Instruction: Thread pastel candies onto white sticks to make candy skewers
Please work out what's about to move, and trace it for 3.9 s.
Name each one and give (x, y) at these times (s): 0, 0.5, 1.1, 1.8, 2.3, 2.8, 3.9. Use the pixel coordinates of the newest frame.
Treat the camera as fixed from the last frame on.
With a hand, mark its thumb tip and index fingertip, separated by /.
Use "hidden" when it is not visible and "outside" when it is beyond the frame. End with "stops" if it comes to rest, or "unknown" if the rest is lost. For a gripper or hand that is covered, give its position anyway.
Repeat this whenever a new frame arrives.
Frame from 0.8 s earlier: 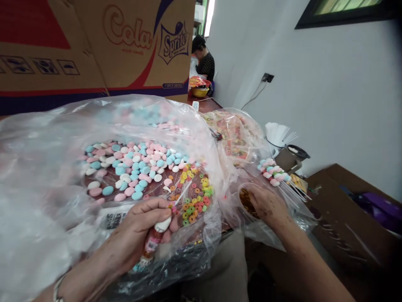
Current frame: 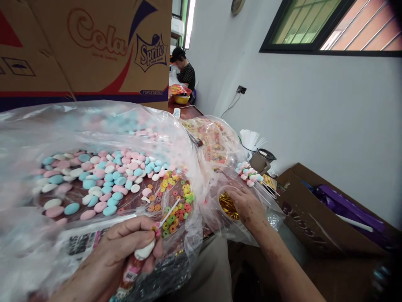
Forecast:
wrapped candy skewer: (134, 265) (136, 267) (144, 268) (141, 256) (120, 275) (106, 287) (153, 221)
gold twist tie: hidden hidden (166, 224) (155, 223) hidden hidden (153, 191)
left hand: (161, 230)/(156, 239) (162, 232)/(159, 240) (167, 231)/(163, 238) (155, 226)/(150, 231) (155, 255)/(158, 254) (155, 291)/(143, 286) (146, 215)/(150, 206)
right hand: (234, 200)/(223, 194) (234, 194)/(226, 191) (175, 222)/(174, 237) (162, 228)/(159, 241) (156, 244)/(156, 247) (142, 276)/(141, 283) (166, 195)/(159, 204)

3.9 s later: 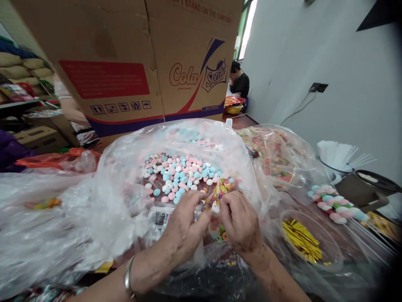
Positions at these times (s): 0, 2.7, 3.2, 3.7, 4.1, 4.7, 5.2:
clear printed candy wrapper: (163, 218) (163, 218) (163, 218) (171, 225) (175, 229) (181, 222) (196, 219)
left hand: (210, 212)/(213, 206) (65, 293)/(61, 284) unknown

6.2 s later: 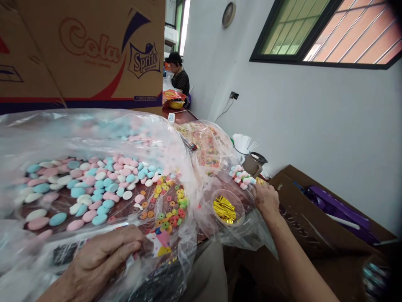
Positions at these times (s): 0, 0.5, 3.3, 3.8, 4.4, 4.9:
clear printed candy wrapper: (141, 246) (120, 244) hidden hidden hidden hidden
left hand: (140, 244)/(140, 253) (124, 234)/(130, 243) unknown
right hand: (255, 187)/(254, 191) (245, 190)/(241, 190) (261, 180)/(263, 186) (250, 175)/(254, 179) (244, 170)/(249, 172) (253, 177)/(257, 182)

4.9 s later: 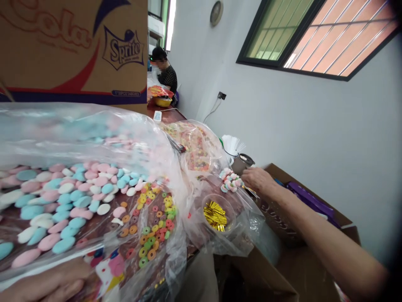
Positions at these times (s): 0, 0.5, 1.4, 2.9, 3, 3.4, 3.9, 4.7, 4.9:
clear printed candy wrapper: hidden (93, 275) (83, 285) (70, 301) outside outside (78, 275) (107, 282) (106, 280)
pastel candy skewer: hidden (223, 193) (145, 250) (126, 264) (123, 270) (132, 250) (141, 231) (155, 240) (155, 240)
right hand: (242, 180)/(246, 185) (246, 201)/(241, 202) (189, 232)/(182, 237) (172, 259)/(161, 267) (167, 265)/(157, 276) (158, 262)/(153, 277) (160, 254)/(158, 266) (177, 256)/(174, 267) (177, 257)/(174, 267)

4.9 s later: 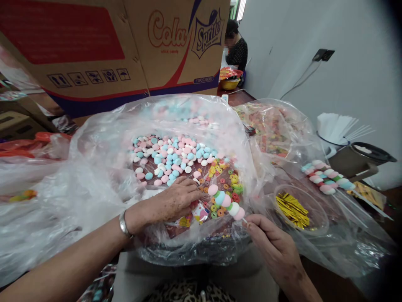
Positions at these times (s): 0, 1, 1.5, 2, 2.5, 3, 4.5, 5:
clear printed candy wrapper: (195, 211) (186, 203) (180, 201) stops
pastel candy skewer: (226, 202) (225, 201) (216, 196) (213, 194) (210, 192) hidden (199, 201) (208, 198)
left hand: (195, 204)/(206, 203) (178, 196)/(185, 197) (171, 196)/(175, 195) (177, 196)/(182, 188) (175, 195)/(183, 186) (175, 195)/(183, 186) (176, 198)/(184, 189) (183, 204)/(183, 188)
right hand: (247, 222)/(242, 230) (258, 216)/(253, 222) (243, 193)/(247, 202) unknown

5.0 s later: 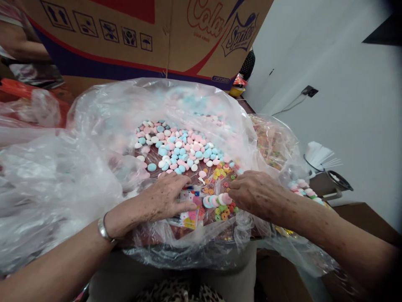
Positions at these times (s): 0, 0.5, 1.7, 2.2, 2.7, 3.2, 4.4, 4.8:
clear printed candy wrapper: (191, 200) (190, 199) (191, 203) (204, 200) (204, 206) stops
pastel candy skewer: (217, 200) (222, 200) (237, 197) stops
left hand: (195, 204)/(192, 187) (184, 192)/(187, 193) (190, 193)/(185, 197) (202, 207)/(192, 205) (205, 212)/(190, 223) (201, 219)/(198, 216) (199, 208)/(195, 213) (194, 201)/(198, 201)
right hand: (238, 191)/(241, 201) (249, 201)/(244, 205) (202, 193)/(199, 197) (217, 189)/(225, 204) (213, 199)/(216, 206) (213, 204)/(217, 212) (214, 211)/(217, 223) (219, 210)/(221, 221)

